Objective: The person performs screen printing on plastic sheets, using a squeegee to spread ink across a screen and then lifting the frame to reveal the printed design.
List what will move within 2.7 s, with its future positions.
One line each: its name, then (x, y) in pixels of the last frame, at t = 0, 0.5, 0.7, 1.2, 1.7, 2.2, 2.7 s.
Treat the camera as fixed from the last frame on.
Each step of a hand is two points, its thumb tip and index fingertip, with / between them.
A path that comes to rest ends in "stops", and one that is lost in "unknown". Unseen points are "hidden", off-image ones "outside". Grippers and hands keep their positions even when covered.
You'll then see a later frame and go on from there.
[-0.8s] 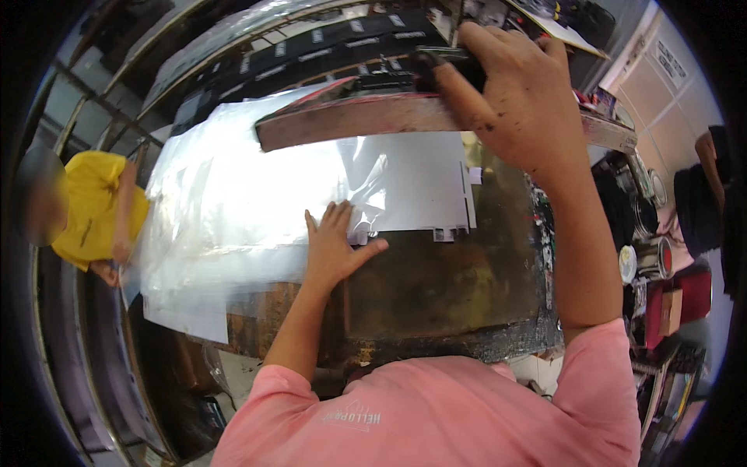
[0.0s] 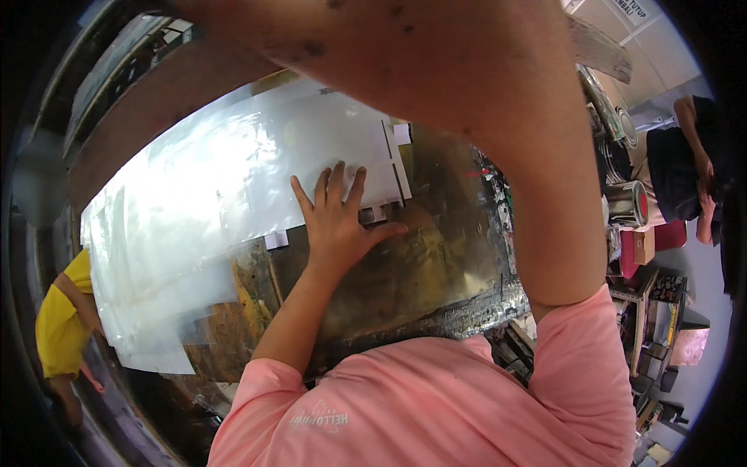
red wooden screen printing frame: (268, 53) (361, 157) (355, 156) (367, 151) (300, 126) (238, 34) (274, 51)
ink-stained squeegee: (363, 165) (374, 205) (364, 204) (345, 67) (370, 108) outside outside
clear plastic sheet: (292, 161) hidden hidden hidden (250, 224) (254, 172) (160, 190)
left hand: (402, 230)/(359, 171) (312, 283)/(260, 247) (317, 290)/(265, 252) (316, 298)/(267, 264) (272, 227)/(206, 196) (226, 189)/(188, 179) (187, 253)/(183, 252)
right hand: (257, 14)/outside (396, 202)/(383, 190) (386, 203)/(373, 197) (357, 74)/(344, 53) (357, 131)/(393, 78) unknown

